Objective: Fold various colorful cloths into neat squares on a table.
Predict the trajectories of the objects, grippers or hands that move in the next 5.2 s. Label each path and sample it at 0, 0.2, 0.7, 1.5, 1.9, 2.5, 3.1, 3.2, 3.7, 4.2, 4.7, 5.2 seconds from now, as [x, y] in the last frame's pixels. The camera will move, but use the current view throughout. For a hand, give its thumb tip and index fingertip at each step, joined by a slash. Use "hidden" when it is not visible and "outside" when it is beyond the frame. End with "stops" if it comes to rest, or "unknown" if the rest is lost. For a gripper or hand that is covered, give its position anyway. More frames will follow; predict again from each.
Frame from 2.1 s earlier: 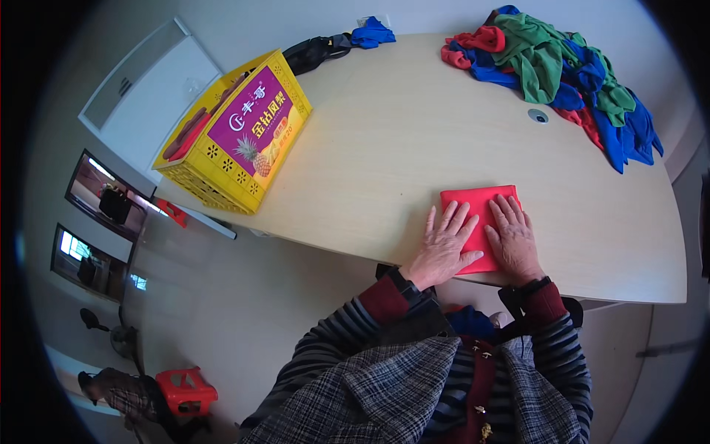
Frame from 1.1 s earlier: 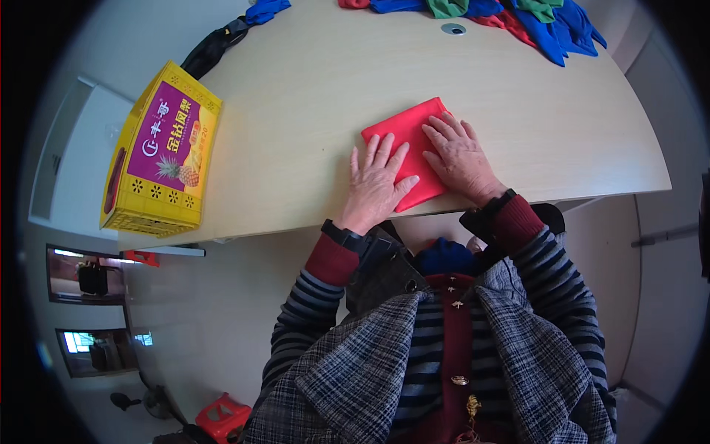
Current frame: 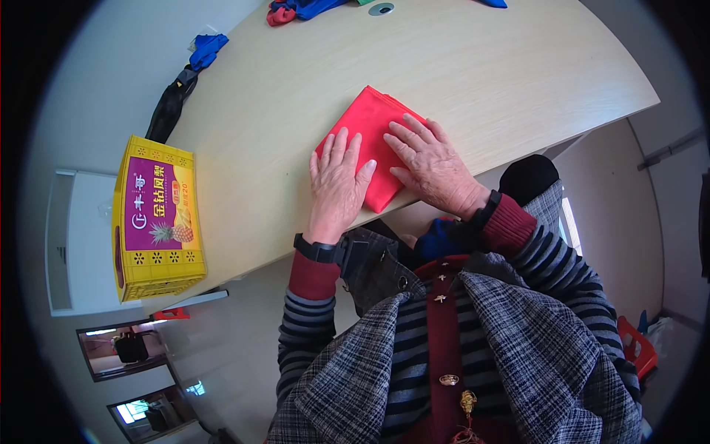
folded red cloth: [373, 147] [378, 145] [384, 144] [372, 149] [367, 145] [369, 148] [378, 159] [378, 160] [376, 157] [377, 157] [376, 152] [383, 148]
left hand: [370, 162]/[352, 133] [392, 140]/[377, 108] [390, 138]/[373, 105] [398, 189]/[374, 147] [394, 201]/[383, 164] [390, 208]/[379, 171] [373, 204]/[365, 177] [374, 187]/[361, 157] unknown
right hand: [396, 169]/[390, 135] [407, 177]/[402, 141] [405, 176]/[402, 138] [417, 170]/[412, 137] [384, 160]/[378, 127] [392, 166]/[386, 131] [381, 176]/[379, 140] [369, 166]/[369, 130] [373, 160]/[376, 121] [395, 205]/[394, 182] [381, 154]/[381, 122] [385, 161]/[387, 120]

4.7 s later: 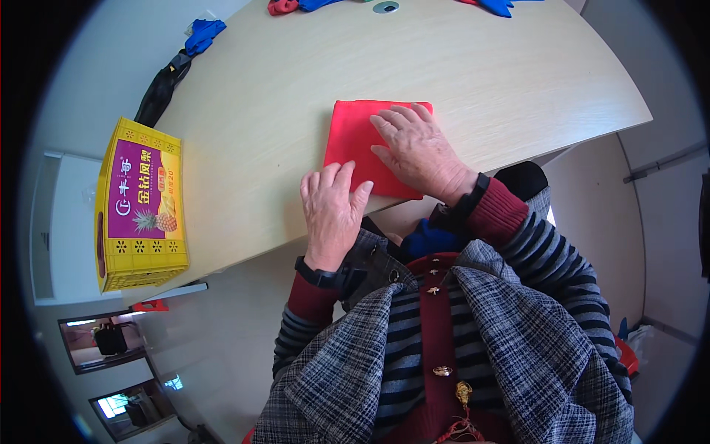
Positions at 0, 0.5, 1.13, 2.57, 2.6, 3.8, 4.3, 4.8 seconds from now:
folded red cloth: [376, 148] [381, 146] [380, 147] [327, 152] [319, 154] [213, 177] [218, 165] [218, 165]
right hand: [376, 151]/[379, 119] [379, 158]/[384, 118] [384, 156]/[391, 116] [358, 171]/[358, 132] [352, 174]/[350, 135] [476, 139]/[469, 114] [497, 126]/[494, 97] [505, 132]/[504, 103]

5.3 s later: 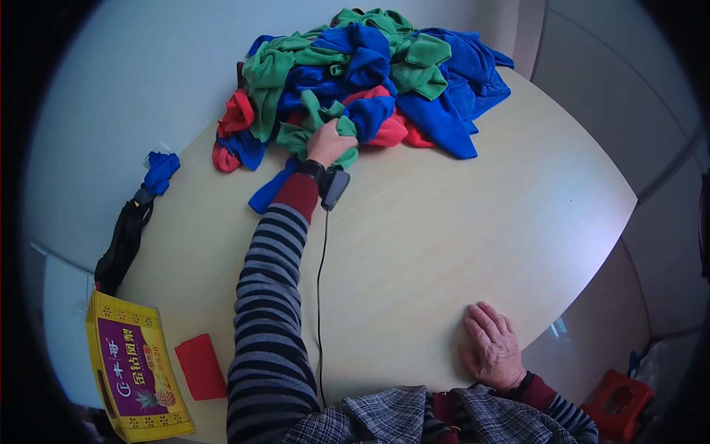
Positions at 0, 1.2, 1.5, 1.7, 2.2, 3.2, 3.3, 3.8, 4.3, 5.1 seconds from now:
loose red cloth: hidden [293, 131] [293, 131] [293, 131] [293, 131] [293, 131] [293, 131] [293, 131] [302, 129] [340, 125]
bunch of green, blue and red cloths: [322, 133] [479, 234] stops
loose red cloth: [236, 113] [236, 113] [232, 110] [236, 111] [236, 113] [476, 200] stops
bunch of blue and red cloths: [237, 151] [237, 151] [237, 151] [237, 151] [237, 151] [239, 143] [235, 148] [353, 154] [503, 173] [503, 173]
green cloth: [266, 83] [266, 83] [266, 83] [266, 83] [266, 83] [266, 83] [266, 83] [266, 83] [266, 83] [275, 144]
left hand: [355, 140]/[346, 130] [279, 136]/[270, 122] [265, 123]/[264, 116] [266, 121]/[260, 115] [268, 109]/[271, 108] [256, 157]/[247, 154] [254, 156]/[248, 157] [380, 141]/[377, 141] [319, 132]/[299, 121] [348, 143]/[348, 140]
right hand: [467, 350]/[468, 320] [471, 350]/[472, 317] [473, 348]/[475, 319] [473, 347]/[476, 317] [472, 347]/[476, 316] [479, 345]/[482, 315] [476, 347]/[478, 316] stops

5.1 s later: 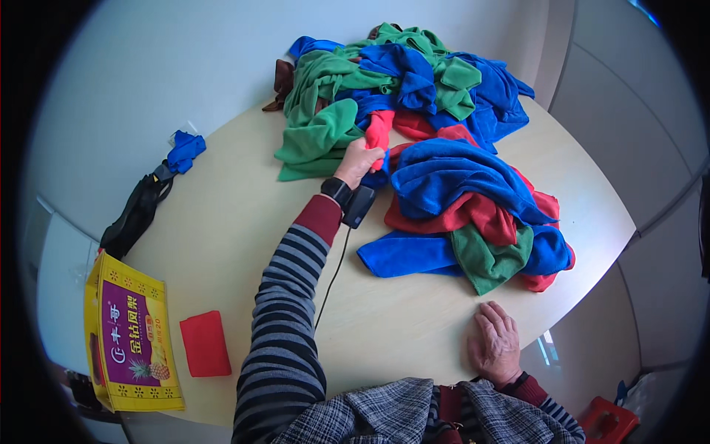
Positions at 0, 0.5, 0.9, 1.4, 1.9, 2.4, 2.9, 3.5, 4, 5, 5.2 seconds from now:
loose red cloth: [378, 133] [471, 140] [475, 130] [475, 130] [475, 130] [475, 130] [476, 116] [425, 166] [294, 368] [327, 356] [328, 354]
green cloth: [318, 141] [382, 165] [416, 165] [391, 168] [411, 173] [389, 190] stops
left hand: [383, 150]/[383, 147] [470, 162]/[465, 141] [404, 143]/[402, 141] [367, 195]/[355, 191] [394, 166]/[385, 148] [495, 82]/[476, 78] [474, 83]/[462, 74] unknown

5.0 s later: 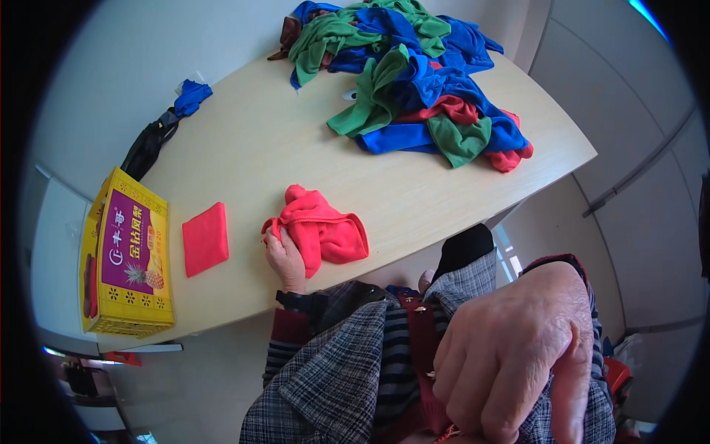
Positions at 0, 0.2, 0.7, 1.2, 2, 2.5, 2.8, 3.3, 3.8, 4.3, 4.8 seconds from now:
loose red cloth: [318, 230] [319, 229] [319, 229] [319, 229] [320, 230] [320, 230] [320, 233] [307, 237] stops
bunch of green, blue and red cloths: [459, 139] [459, 139] [459, 139] [459, 139] [459, 139] [459, 139] [482, 129] [492, 124] [467, 138] stops
loose red cloth: [454, 110] [454, 110] [454, 110] [454, 110] [454, 110] [454, 110] [464, 107] [476, 107] [464, 112] stops
bunch of blue and red cloths: [459, 89] [459, 89] [459, 89] [459, 89] [459, 89] [459, 89] [459, 89] [474, 87] [445, 90] stops
left hand: [282, 227]/[278, 220] [282, 227]/[279, 220] [282, 229]/[279, 220] [284, 227]/[280, 219] [283, 228]/[280, 220] [282, 227]/[279, 220] [281, 229]/[277, 220] [271, 236]/[268, 226] [264, 227]/[265, 224] [285, 213]/[286, 211] [306, 253]/[290, 239]
right hand: outside/[533, 420] outside/[512, 424] outside/[504, 418] outside/[489, 434] outside/[488, 419] [388, 176]/[387, 169] [425, 150]/[413, 126] [445, 137]/[434, 118] [383, 180]/[377, 167] [288, 214]/[288, 204] [308, 197]/[306, 202]

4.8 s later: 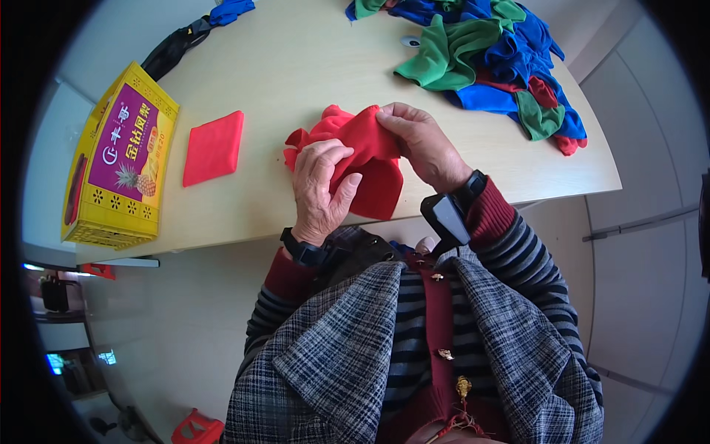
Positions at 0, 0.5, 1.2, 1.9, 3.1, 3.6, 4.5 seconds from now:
loose red cloth: [357, 155] [352, 154] [355, 153] [354, 154] [370, 163] [364, 161] [371, 151]
left hand: [360, 173]/[347, 152] [390, 212]/[386, 191] [391, 206]/[391, 196] [385, 189]/[382, 180] [376, 143]/[371, 143] [376, 140]/[370, 139] [293, 167]/[291, 157]
right hand: [380, 112]/[374, 117] [384, 104]/[381, 106] [394, 112]/[389, 109] [394, 124]/[390, 126] [392, 140]/[388, 139] [387, 148]/[386, 139] [441, 128]/[436, 120]

